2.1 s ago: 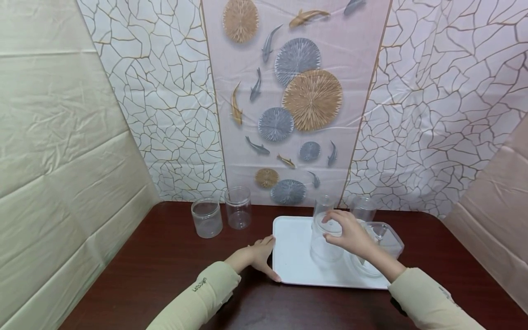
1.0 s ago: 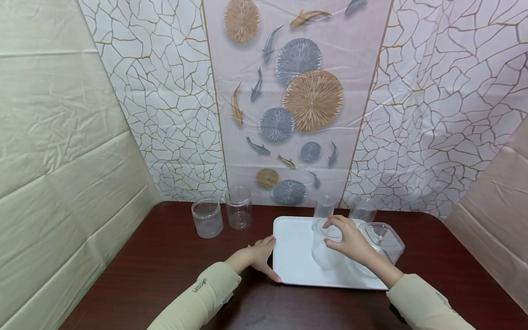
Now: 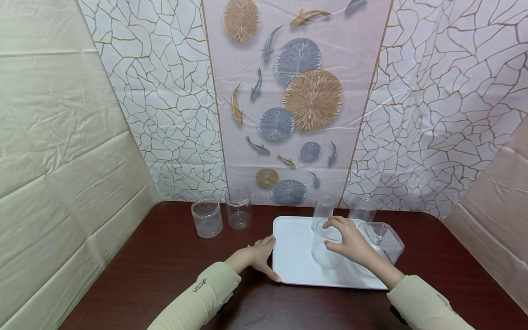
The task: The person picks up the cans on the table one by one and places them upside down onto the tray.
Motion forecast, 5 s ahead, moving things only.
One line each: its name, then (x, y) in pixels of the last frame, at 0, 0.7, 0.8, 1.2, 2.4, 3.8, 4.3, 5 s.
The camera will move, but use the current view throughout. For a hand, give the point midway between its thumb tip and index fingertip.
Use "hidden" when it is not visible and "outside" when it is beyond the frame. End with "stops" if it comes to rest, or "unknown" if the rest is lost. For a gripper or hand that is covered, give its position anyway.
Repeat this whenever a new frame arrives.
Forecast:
right hand: (329, 234) (329, 235) (329, 234) (328, 234) (319, 234) (310, 256) stops

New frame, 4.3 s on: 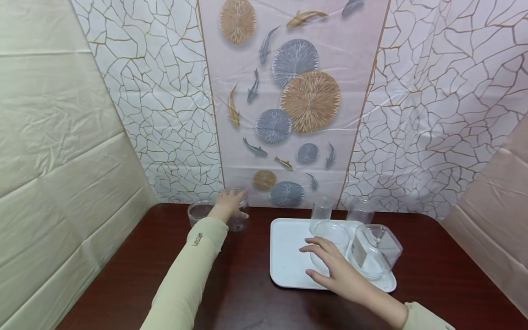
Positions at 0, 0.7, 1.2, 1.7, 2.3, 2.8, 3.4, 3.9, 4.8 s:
tall clear plastic can: (236, 212) (235, 217) (235, 217) (233, 216) (238, 209) (228, 197) (231, 188) (250, 190) (282, 202)
left hand: (254, 201) (254, 201) (254, 203) (249, 204) (243, 195) (229, 184) (222, 179) (236, 183) (261, 191)
right hand: (307, 259) (308, 256) (310, 252) (315, 243) (324, 233) (332, 226) (333, 214) (334, 208) (335, 205)

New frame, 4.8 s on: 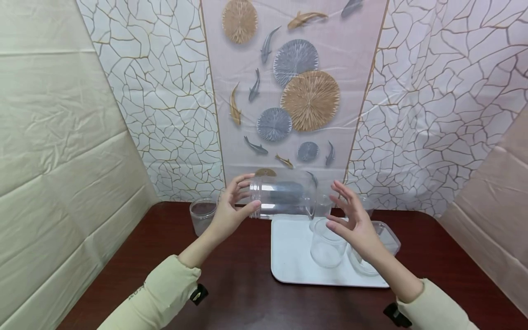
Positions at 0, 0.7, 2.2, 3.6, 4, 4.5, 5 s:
tall clear plastic can: (283, 198) (299, 206) (306, 207) (307, 196) (298, 194) (294, 195) (290, 199)
left hand: (262, 187) (277, 195) (286, 226) (282, 252) (281, 253) unknown
right hand: (335, 201) (331, 202) (335, 203) (322, 188) (306, 184) (296, 183) (288, 186)

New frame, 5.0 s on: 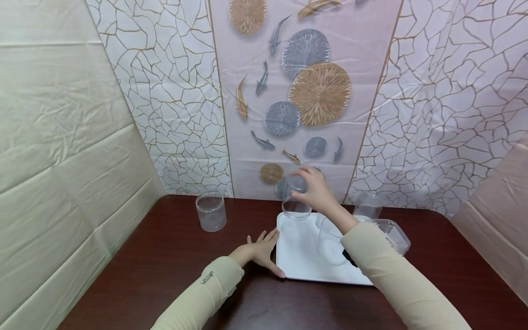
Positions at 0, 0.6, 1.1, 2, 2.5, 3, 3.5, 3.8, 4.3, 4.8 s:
tall clear plastic can: (297, 196) (297, 202) (296, 209) stops
right hand: (296, 183) (296, 188) (293, 196) (291, 199) (293, 200) (292, 199) (291, 198) (291, 196) (296, 196) (307, 195)

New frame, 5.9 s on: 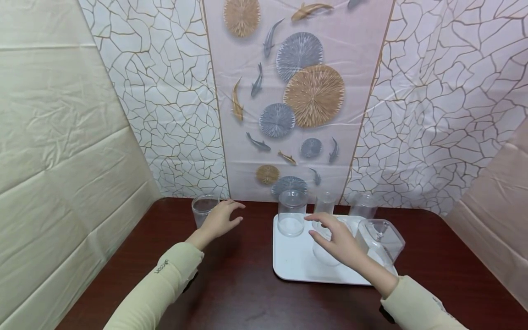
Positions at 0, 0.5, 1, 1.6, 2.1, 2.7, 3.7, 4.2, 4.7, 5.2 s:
frosted plastic can: (206, 214) (206, 214) (206, 214) (210, 219) (213, 218) (235, 212) (270, 214) (285, 225) (289, 227) (292, 227)
left hand: (250, 212) (237, 195) (233, 199) (228, 209) (231, 210) (242, 204) (263, 207) (275, 215) (278, 215) (280, 216)
right hand: (312, 224) (309, 231) (305, 237) (299, 243) (301, 240) (307, 229) (316, 211) (315, 212) (313, 215) (314, 218)

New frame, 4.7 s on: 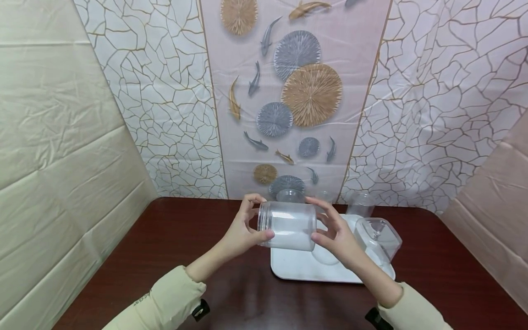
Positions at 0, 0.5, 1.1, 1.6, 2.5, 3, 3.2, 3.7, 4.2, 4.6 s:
frosted plastic can: (287, 226) (290, 226) (293, 225) (292, 222) (296, 216) stops
left hand: (276, 215) (278, 215) (278, 223) (280, 245) (279, 248) stops
right hand: (311, 214) (312, 217) (314, 214) (317, 210) (320, 204) (319, 206) (316, 206) (306, 207) (300, 204) (295, 203)

